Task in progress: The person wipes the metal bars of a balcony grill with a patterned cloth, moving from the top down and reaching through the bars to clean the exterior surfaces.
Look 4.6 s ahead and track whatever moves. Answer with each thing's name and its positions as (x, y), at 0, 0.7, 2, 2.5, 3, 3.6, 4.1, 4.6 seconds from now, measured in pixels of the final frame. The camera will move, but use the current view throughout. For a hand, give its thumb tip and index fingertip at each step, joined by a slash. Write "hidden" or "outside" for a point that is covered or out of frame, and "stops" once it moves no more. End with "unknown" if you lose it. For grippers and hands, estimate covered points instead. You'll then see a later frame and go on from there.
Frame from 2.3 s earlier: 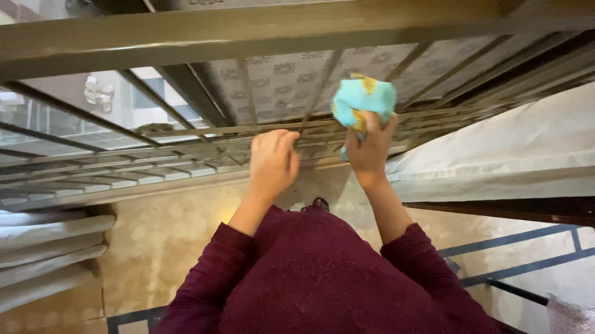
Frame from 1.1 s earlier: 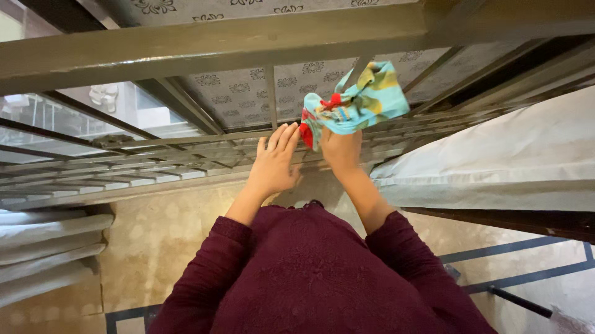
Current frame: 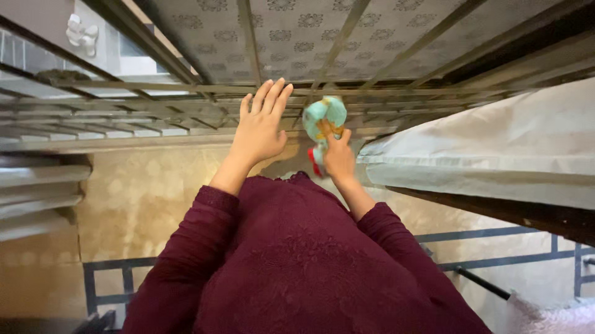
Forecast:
turquoise patterned cloth with red trim: (324, 122) (272, 131) outside outside outside outside outside outside
left hand: (280, 132)/(287, 86) (238, 166)/(234, 132) (65, 174)/(44, 157) outside outside outside outside outside
right hand: (330, 149)/(326, 124) (259, 144)/(266, 122) outside outside outside outside outside outside

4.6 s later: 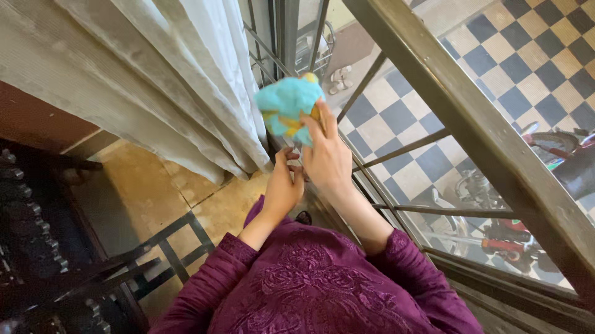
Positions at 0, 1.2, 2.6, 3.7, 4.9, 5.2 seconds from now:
turquoise patterned cloth with red trim: (289, 108) (262, 59) (353, 201) (376, 234) (390, 237) (385, 238)
left hand: (299, 169)/(291, 149) (261, 113)/(246, 81) (315, 182)/(331, 163) (317, 179)/(330, 164) (331, 233)/(352, 213) (337, 237)/(356, 220)
right hand: (311, 145)/(303, 121) (262, 86)/(254, 74) (358, 221)/(366, 210) (362, 231)/(374, 227) (368, 235)/(382, 231) (388, 252)/(392, 242)

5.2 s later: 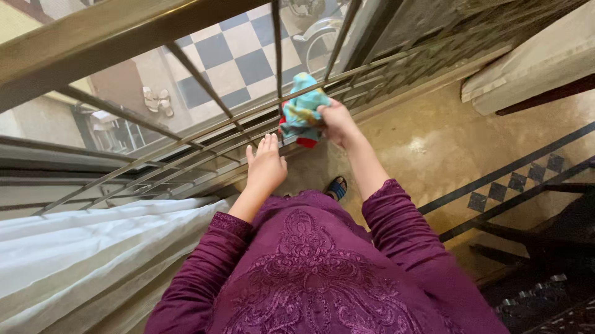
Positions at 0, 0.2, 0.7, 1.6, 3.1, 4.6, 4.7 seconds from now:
turquoise patterned cloth with red trim: (304, 109) (343, 102) (334, 107) (357, 98) (392, 91) (355, 73) (353, 77)
left hand: (282, 159)/(271, 134) (298, 147)/(297, 121) (300, 144)/(299, 116) (304, 156)/(303, 110) (340, 109)/(349, 66) (343, 103)/(344, 55) (344, 100)/(346, 53)
right hand: (317, 110)/(311, 102) (361, 98)/(355, 91) (325, 121)/(325, 116) (339, 105)/(357, 86) (409, 92)/(412, 74) (348, 92)/(355, 80) (354, 93)/(356, 80)

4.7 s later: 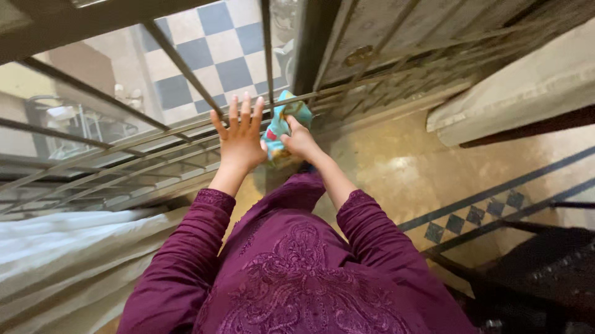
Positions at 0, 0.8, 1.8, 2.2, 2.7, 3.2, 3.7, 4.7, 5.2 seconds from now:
turquoise patterned cloth with red trim: (287, 117) (426, 95) (506, 52) (410, 79) (518, 36) (523, 23) (446, 41) (424, 69) (444, 66)
left hand: (263, 141)/(260, 98) (368, 153)/(353, 122) (399, 123)/(393, 99) (416, 122)/(417, 108) (440, 104)/(434, 81) (451, 107)/(440, 72) (460, 93)/(456, 58) (419, 100)/(423, 59) (416, 83)/(428, 76)
right hand: (286, 132)/(291, 120) (402, 101)/(411, 91) (467, 72)/(488, 45) (448, 73)/(437, 54) (487, 70)/(487, 48) (571, 34)/(589, 15) (489, 21)/outside (461, 97)/(455, 98) (463, 91)/(490, 50)

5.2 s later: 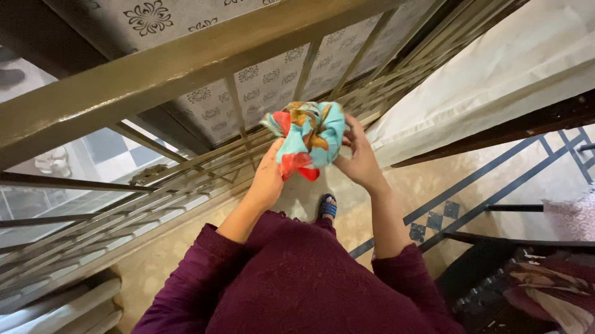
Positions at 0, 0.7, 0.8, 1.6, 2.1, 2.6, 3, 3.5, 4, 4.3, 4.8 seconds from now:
turquoise patterned cloth with red trim: (308, 135) (309, 146) (321, 140) (318, 122) (312, 112) (356, 80) (329, 76) (325, 76) (320, 73) (325, 88) (331, 134)
left hand: (290, 152)/(299, 144) (296, 158)/(298, 145) (288, 148)/(288, 137) (303, 150)/(291, 119) (308, 169)/(308, 134) (294, 156)/(291, 135) (286, 154)/(284, 138) (287, 157)/(284, 142) (286, 157)/(285, 144) (285, 156)/(284, 143) (289, 156)/(289, 144)
right hand: (328, 155)/(339, 118) (333, 152)/(335, 114) (352, 148)/(354, 111) (341, 136)/(364, 103) (303, 158)/(344, 101) (321, 111)/(379, 85) (301, 89)/(338, 62) (313, 62)/(359, 31) (316, 65)/(330, 45) (327, 84)/(327, 77) (328, 125)/(328, 113)

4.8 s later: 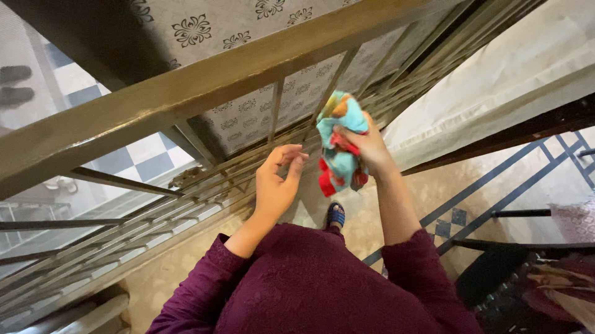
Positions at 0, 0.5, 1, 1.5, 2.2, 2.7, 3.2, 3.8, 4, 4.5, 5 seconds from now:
turquoise patterned cloth with red trim: (340, 139) (367, 127) (389, 127) (414, 72) (477, 28) (500, 38) (433, 93) (391, 126) (399, 108) (357, 161) (332, 170)
left hand: (299, 160)/(299, 148) (329, 158)/(329, 147) (357, 149)/(357, 138) (379, 131)/(377, 121) (419, 115)/(416, 105) (430, 117)/(421, 102) (416, 131)/(404, 117) (385, 174)/(368, 160) (377, 180)/(362, 166) (343, 201)/(328, 189) (336, 205)/(320, 195)
right hand: (338, 130)/(337, 118) (364, 131)/(378, 111) (402, 114)/(411, 105) (408, 89)/(420, 65) (479, 44)/(500, 10) (495, 49)/(513, 31) (431, 109)/(433, 79) (400, 137)/(398, 115) (399, 129)/(417, 95) (364, 182)/(361, 157) (340, 187)/(331, 173)

